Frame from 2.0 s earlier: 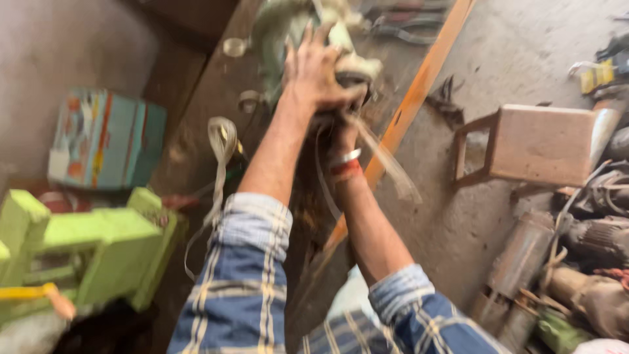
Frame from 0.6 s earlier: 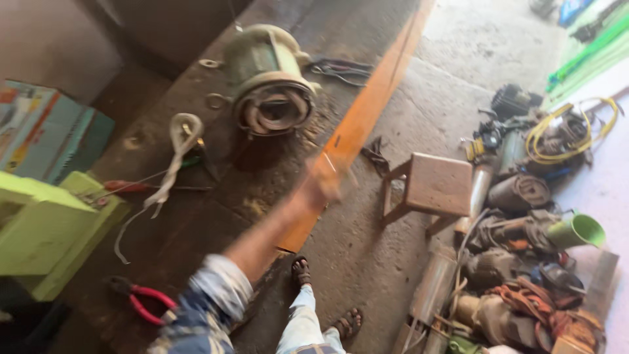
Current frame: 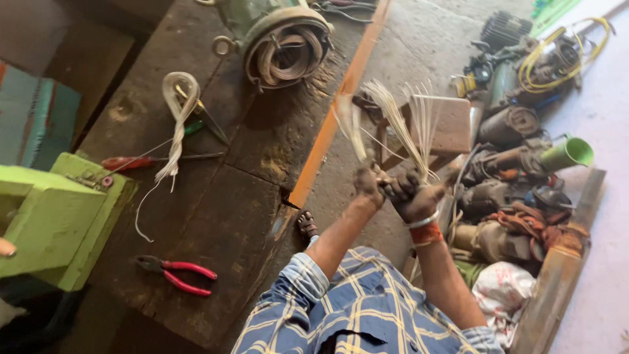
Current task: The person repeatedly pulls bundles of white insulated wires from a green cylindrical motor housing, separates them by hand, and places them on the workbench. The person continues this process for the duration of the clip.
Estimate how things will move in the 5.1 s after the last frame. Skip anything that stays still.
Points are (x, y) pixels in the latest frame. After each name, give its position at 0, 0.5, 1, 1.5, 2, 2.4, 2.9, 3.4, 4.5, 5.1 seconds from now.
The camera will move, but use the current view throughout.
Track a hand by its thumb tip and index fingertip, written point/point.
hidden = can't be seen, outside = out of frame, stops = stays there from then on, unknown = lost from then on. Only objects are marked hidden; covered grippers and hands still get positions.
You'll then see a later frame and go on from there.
white wire bundle: (403, 148) (407, 145) (402, 160) (404, 153) (397, 154) (399, 154) (405, 146) (398, 169) (292, 119) (225, 144)
left hand: (371, 153)/(374, 170) (376, 139)/(371, 143) (376, 126)/(383, 129) (376, 159)/(375, 177) (361, 152)/(359, 173) (411, 200)/(407, 201) (427, 177)/(439, 143) (405, 167)/(400, 176) (279, 125)/(267, 148) (218, 153)/(227, 173)
right hand: (460, 172)/(418, 185) (458, 160)/(422, 178) (437, 168)/(415, 192) (437, 166)/(410, 189) (435, 166)/(413, 186) (418, 168)/(405, 175) (448, 157)/(434, 166) (421, 177)/(423, 181) (332, 65)/(333, 75) (211, 82)/(224, 78)

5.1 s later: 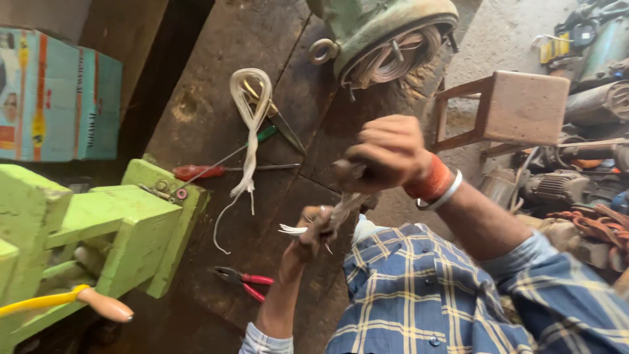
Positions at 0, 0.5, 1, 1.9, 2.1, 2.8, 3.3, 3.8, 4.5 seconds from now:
white wire bundle: (342, 208) (251, 146) (270, 113) stops
left hand: (325, 207)/(331, 225) (276, 200)/(246, 166) (443, 29)/outside (471, 4)/outside outside (460, 5)/outside (459, 3)/outside outside (448, 14)/outside
right hand: (346, 153)/(360, 147) (429, 45)/(415, 31) (409, 49)/(408, 33) (438, 13)/(427, 22) (440, 6)/(428, 29) (437, 11)/(433, 31) (422, 27)/(418, 40) (436, 28)/(426, 46) (440, 34)/(444, 53)

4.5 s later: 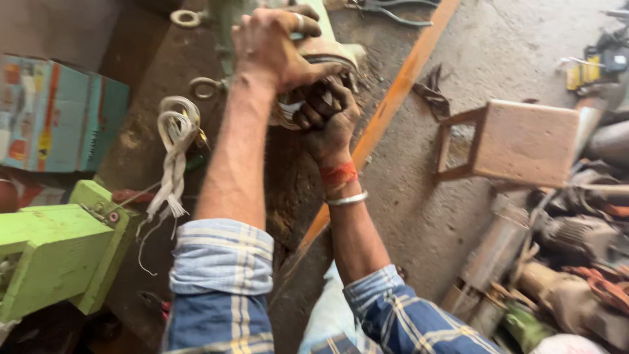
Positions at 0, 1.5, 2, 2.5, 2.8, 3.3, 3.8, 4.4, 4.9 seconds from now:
white wire bundle: hidden hidden hidden hidden (330, 175) (468, 218) (334, 196) (311, 166) (462, 223)
left hand: (338, 63)/(317, 24) (306, 137)/(337, 55) (313, 129)/(338, 54) (324, 134)/(351, 45) (330, 134)/(350, 46) (339, 124)/(335, 45) (336, 106)/(331, 54) (333, 96)/(327, 51) (325, 136)/(329, 44)
right hand: (333, 83)/(336, 103) (341, 114)/(327, 107) (342, 113)/(328, 97) (348, 105)/(336, 117) (365, 186)/(351, 210) (470, 215)/(454, 216) (347, 138)/(317, 148) (366, 141)/(356, 155) (490, 209)/(475, 225)

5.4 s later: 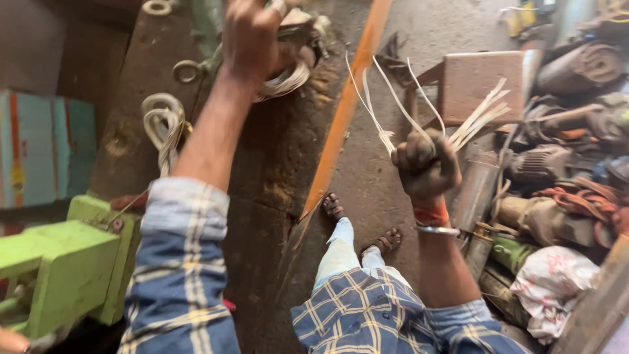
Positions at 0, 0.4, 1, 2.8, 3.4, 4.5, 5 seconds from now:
white wire bundle: (437, 133) (437, 178) (416, 187) (321, 98) (468, 173) (343, 174) (352, 163)
right hand: (448, 139)/(424, 162) (404, 213)/(394, 213) (385, 226)/(391, 236) (308, 68)/(300, 90) (530, 182)/(493, 203) (379, 186)/(366, 186) (398, 152)/(375, 156)

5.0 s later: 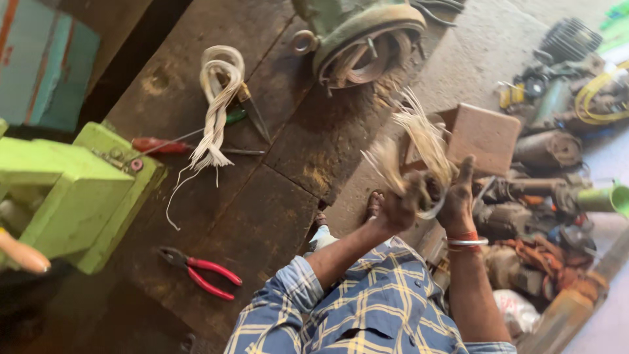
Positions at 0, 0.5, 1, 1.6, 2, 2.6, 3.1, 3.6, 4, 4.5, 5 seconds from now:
white wire bundle: (418, 162) (435, 150) (433, 136) (350, 159) (330, 183) (313, 179) (218, 107) (219, 87) (196, 84) (232, 161) (225, 189)
left hand: (420, 181)/(428, 195) (489, 165)/(487, 124) (423, 133)/(412, 149) (330, 152)/(351, 166) (320, 189)/(312, 198) (284, 195)/(299, 187) (181, 160)/(142, 145) (241, 95)/(215, 92) (217, 84)/(188, 60) (215, 148)/(201, 121) (251, 159)/(215, 148)
right hand: (464, 163)/(432, 163) (479, 117)/(478, 128) (480, 114)/(481, 121) (392, 132)/(414, 146) (367, 129)/(363, 129) (331, 152)/(344, 135) (196, 49)/(202, 45) (271, 84)/(278, 89) (311, 131)/(303, 113) (353, 134)/(336, 124) (410, 116)/(406, 123)

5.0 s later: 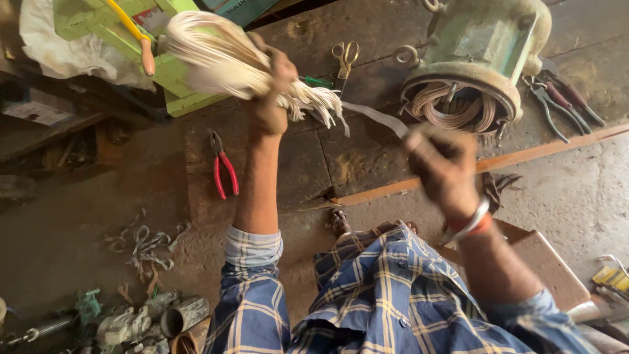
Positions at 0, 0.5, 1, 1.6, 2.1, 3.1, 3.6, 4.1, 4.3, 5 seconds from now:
white wire bundle: (254, 74) (301, 67) (273, 97) (316, 137) (307, 101) (289, 95) (308, 86) (329, 76) (338, 77) (355, 76)
left hand: (284, 70)/(269, 44) (257, 25)/(272, 31) (302, 87)/(285, 70) (359, 162)/(356, 154) (320, 93)/(315, 82) (285, 69)/(291, 72) (336, 84)/(337, 79) (352, 81)/(353, 82) (367, 76)/(367, 86) (362, 79)/(367, 66)
right hand: (412, 136)/(408, 143) (331, 177)/(322, 165) (374, 38)/(415, 35) (415, 5)/(426, 11) (485, 11)/(513, 35) (341, 176)/(356, 187) (357, 97)/(359, 86) (354, 121)/(350, 109) (359, 126)/(355, 111) (366, 102)/(367, 92)

